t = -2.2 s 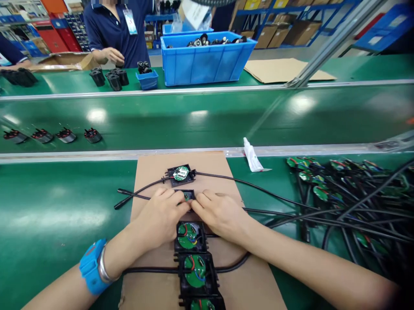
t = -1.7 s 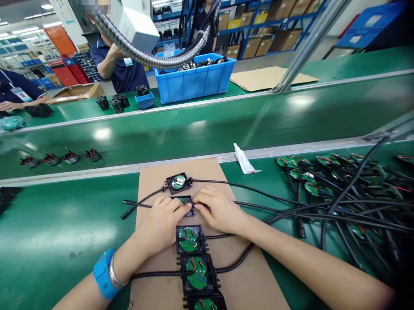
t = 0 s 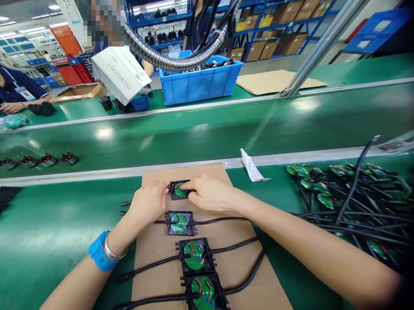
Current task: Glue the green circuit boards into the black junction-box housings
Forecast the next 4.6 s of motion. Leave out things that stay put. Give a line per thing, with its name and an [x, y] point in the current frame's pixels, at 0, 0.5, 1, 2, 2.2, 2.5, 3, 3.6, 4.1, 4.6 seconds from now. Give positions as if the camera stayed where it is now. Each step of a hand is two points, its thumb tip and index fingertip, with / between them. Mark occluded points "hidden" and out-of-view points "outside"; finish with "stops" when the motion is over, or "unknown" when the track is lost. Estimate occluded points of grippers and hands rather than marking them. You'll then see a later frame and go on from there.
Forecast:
bunch of assembled junction boxes with cables: [195, 255] [195, 255] [195, 255] [195, 255] [195, 255] [195, 255] [195, 255] [195, 255] [195, 255] [199, 275]
round green circuit board with cables: [180, 190] [180, 196] [180, 195] [182, 195] [183, 196] [185, 196] [185, 196] [179, 198] [170, 200] [178, 201]
left hand: [164, 190]/[165, 193] [165, 194]/[168, 194] [162, 199]/[167, 201] [177, 203]/[182, 206] [177, 204]/[183, 202] [177, 206]/[186, 202] [175, 204]/[189, 197] [160, 194]/[166, 191] [164, 197]/[166, 199] unknown
right hand: [192, 192]/[185, 194] [189, 201]/[183, 203] [189, 203]/[188, 207] [195, 200]/[196, 205] [197, 195]/[198, 201] [198, 199]/[195, 203] [197, 195]/[193, 195] [190, 197]/[186, 196] [165, 211]/[172, 206] outside

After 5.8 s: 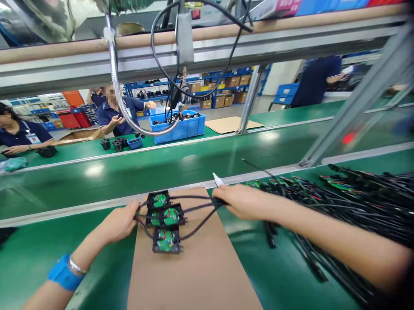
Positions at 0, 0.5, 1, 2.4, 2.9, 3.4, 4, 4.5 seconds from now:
bunch of assembled junction boxes with cables: [166, 220] [152, 172] [68, 192] stops
left hand: [133, 219]/[138, 213] [134, 173]/[132, 169] outside outside unknown

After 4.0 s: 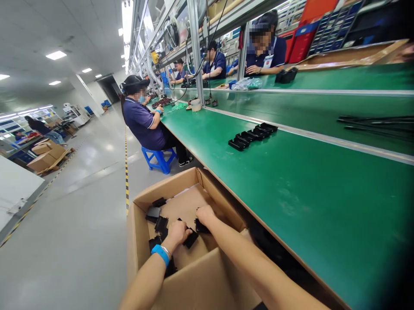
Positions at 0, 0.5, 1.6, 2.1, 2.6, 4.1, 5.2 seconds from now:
set of black junction-box housings: [183, 227] [164, 224] [184, 227] outside hidden hidden hidden
left hand: [189, 233]/[186, 228] [172, 220]/[168, 216] [190, 228]/[187, 226] unknown

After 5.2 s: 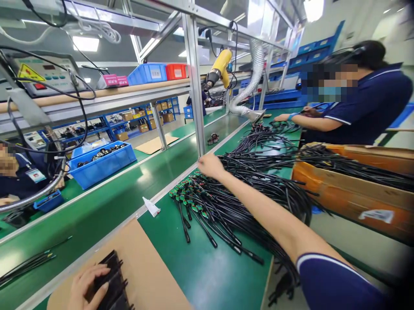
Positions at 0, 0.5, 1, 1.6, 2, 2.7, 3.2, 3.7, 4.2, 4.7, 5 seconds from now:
set of black junction-box housings: [110, 271] [110, 272] [110, 273] [93, 283] stops
round green circuit board with cables: hidden hidden hidden hidden hidden hidden hidden outside outside [98, 269] [91, 270]
right hand: [193, 169]/[194, 164] [230, 156]/[232, 150] [222, 165]/[222, 162] [170, 217]/[163, 214] [172, 265]/[150, 218] [103, 233]/[114, 229] [48, 276]/[54, 273] unknown

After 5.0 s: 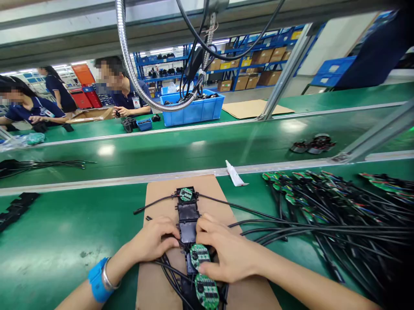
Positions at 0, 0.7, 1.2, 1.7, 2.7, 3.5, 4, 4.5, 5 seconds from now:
round green circuit board with cables: [200, 257] [190, 212] [188, 210] stops
round green circuit board with cables: [207, 291] [207, 291] [208, 289] [193, 241] [193, 233] stops
round green circuit board with cables: hidden hidden outside outside outside [201, 260] stops
round green circuit board with cables: hidden hidden hidden hidden hidden hidden outside outside [205, 303]
left hand: [181, 245]/[180, 243] [168, 215]/[168, 218] [187, 281]/[188, 273] [171, 239]/[173, 241] outside/[188, 304] [170, 256]/[168, 259] [143, 309]/outside outside [152, 273]/[157, 267]
right hand: [203, 274]/[206, 255] [209, 206]/[208, 210] [214, 296]/[212, 272] [219, 248]/[212, 237] outside [222, 257]/[213, 255] [241, 294]/[244, 307] [236, 280]/[241, 293] [243, 232]/[245, 236]

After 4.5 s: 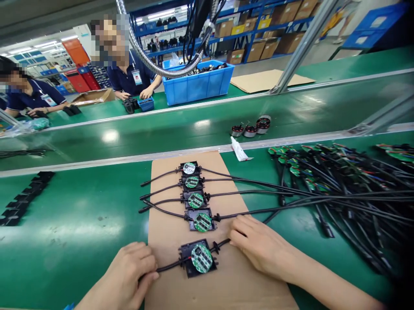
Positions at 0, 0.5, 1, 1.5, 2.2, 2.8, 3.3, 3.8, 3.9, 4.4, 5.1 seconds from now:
white glue tube: [239, 150] [239, 150] [237, 146] [198, 163] [188, 167] [194, 180] [185, 162] [185, 164] [188, 164] [189, 160] [193, 155]
round green circuit board with cables: [201, 257] [208, 249] [208, 249] [208, 249] [208, 249] [208, 249] [208, 249] [208, 249] [208, 249] [208, 249] hidden
left hand: [153, 264]/[150, 275] [162, 230]/[166, 226] [167, 230]/[176, 223] [197, 176]/[197, 175] [196, 174]/[195, 178] [198, 181]/[199, 189] [188, 169]/[191, 173] [191, 172]/[194, 175] [194, 175]/[198, 179] [199, 163]/[203, 170] [196, 193]/[198, 179]
right hand: [236, 236]/[239, 245] [245, 198]/[247, 202] [234, 152]/[240, 148] [200, 169]/[201, 163] [194, 173]/[198, 185] [196, 178]/[201, 191] [198, 185]/[196, 185] [198, 182]/[195, 180] [198, 178]/[201, 182] [193, 163]/[187, 162] [189, 156]/[193, 160]

